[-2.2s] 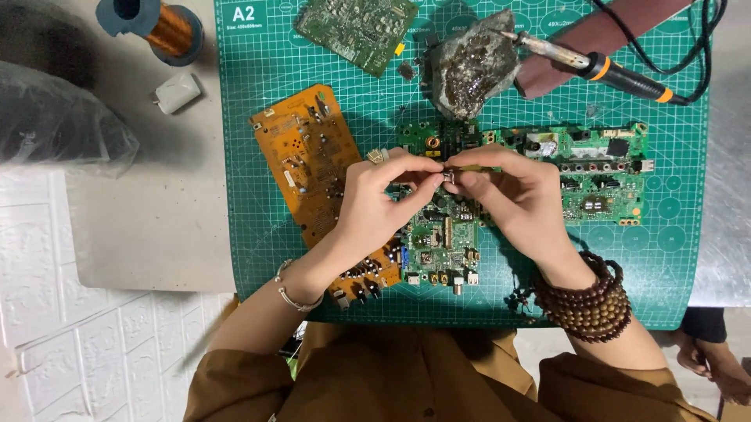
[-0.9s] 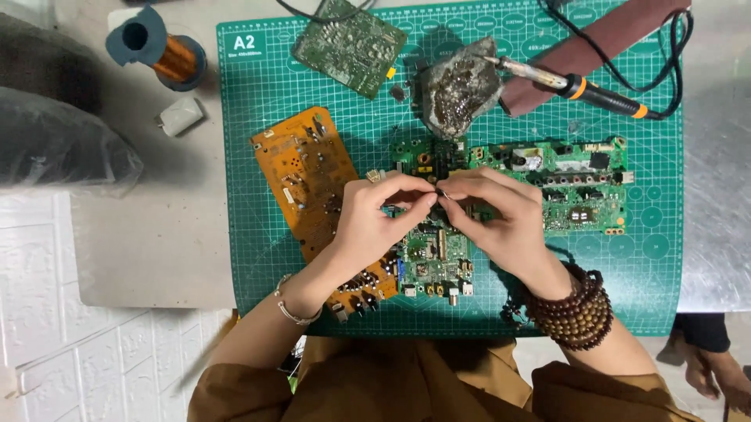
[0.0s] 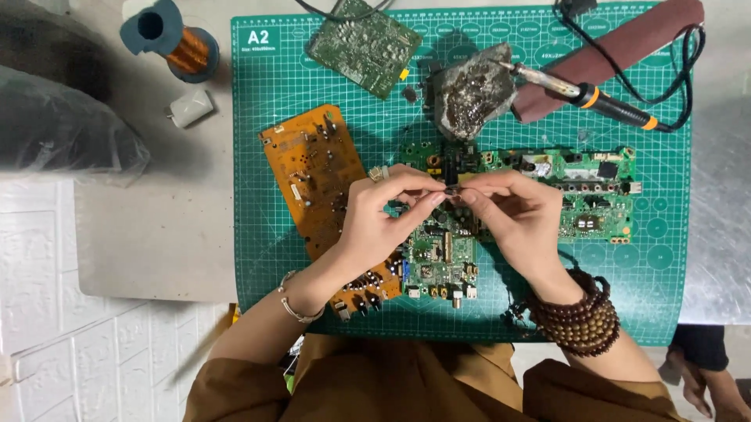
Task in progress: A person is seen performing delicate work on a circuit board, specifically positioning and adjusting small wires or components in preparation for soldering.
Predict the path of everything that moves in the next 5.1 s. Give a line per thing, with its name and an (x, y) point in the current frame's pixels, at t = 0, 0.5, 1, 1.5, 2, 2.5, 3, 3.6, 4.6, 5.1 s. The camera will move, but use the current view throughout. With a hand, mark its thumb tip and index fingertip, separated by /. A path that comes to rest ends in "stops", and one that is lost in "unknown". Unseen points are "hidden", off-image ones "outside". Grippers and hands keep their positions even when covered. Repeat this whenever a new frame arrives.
right hand: (458, 190)/(460, 182) (453, 199)/(454, 188) (463, 198)/(463, 192) (459, 203)/(460, 195) (455, 194)/(455, 184) (456, 193)/(455, 199) (462, 186)/(456, 196) (461, 185)/(457, 194) (453, 200)/(452, 189) (459, 200)/(458, 205)

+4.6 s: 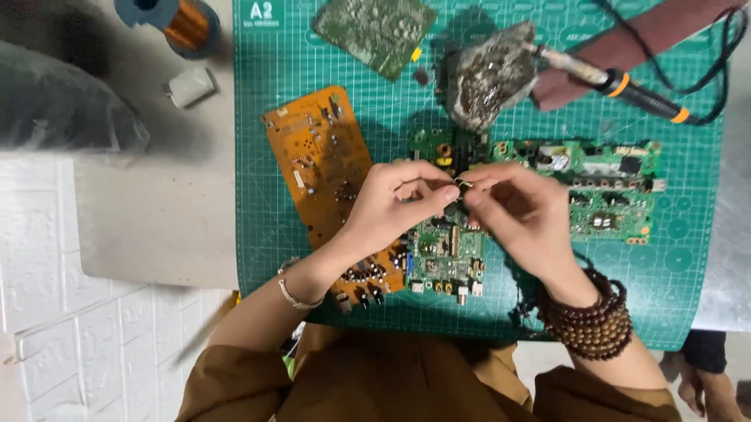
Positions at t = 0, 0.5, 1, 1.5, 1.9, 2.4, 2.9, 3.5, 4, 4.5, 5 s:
left hand: (453, 195)/(458, 189) (456, 198)/(462, 187) (457, 192)/(464, 179) (458, 192)/(469, 182) (456, 192)/(469, 191) (452, 186)/(467, 184) (449, 184)/(463, 192) (447, 182)/(458, 196) (452, 192)/(469, 197) stops
right hand: (467, 193)/(465, 181) (473, 193)/(471, 199) (472, 194)/(470, 192) (480, 188)/(470, 206) (472, 182)/(477, 204) (470, 181)/(471, 196) (455, 196)/(455, 168) (463, 193)/(459, 170) (456, 203)/(450, 177) (456, 202)/(454, 168) (461, 197)/(461, 179)

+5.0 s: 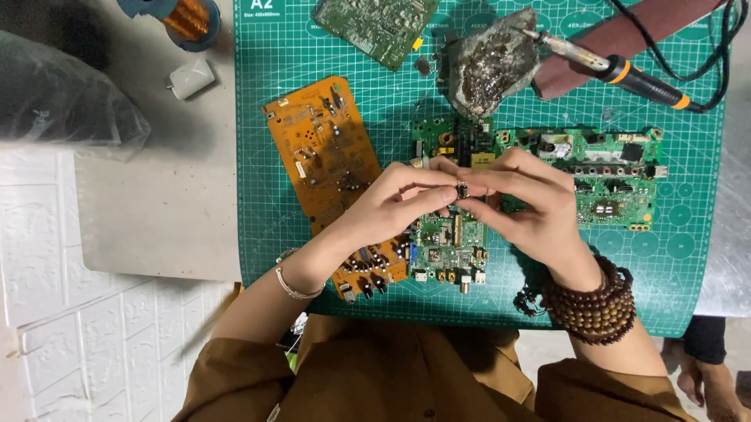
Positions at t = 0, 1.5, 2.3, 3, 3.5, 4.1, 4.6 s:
left hand: (449, 198)/(470, 191) (452, 194)/(467, 195) (454, 196)/(468, 199) (456, 203)/(461, 205) (458, 207)/(456, 206) (458, 204)/(452, 203) (462, 210)/(456, 206)

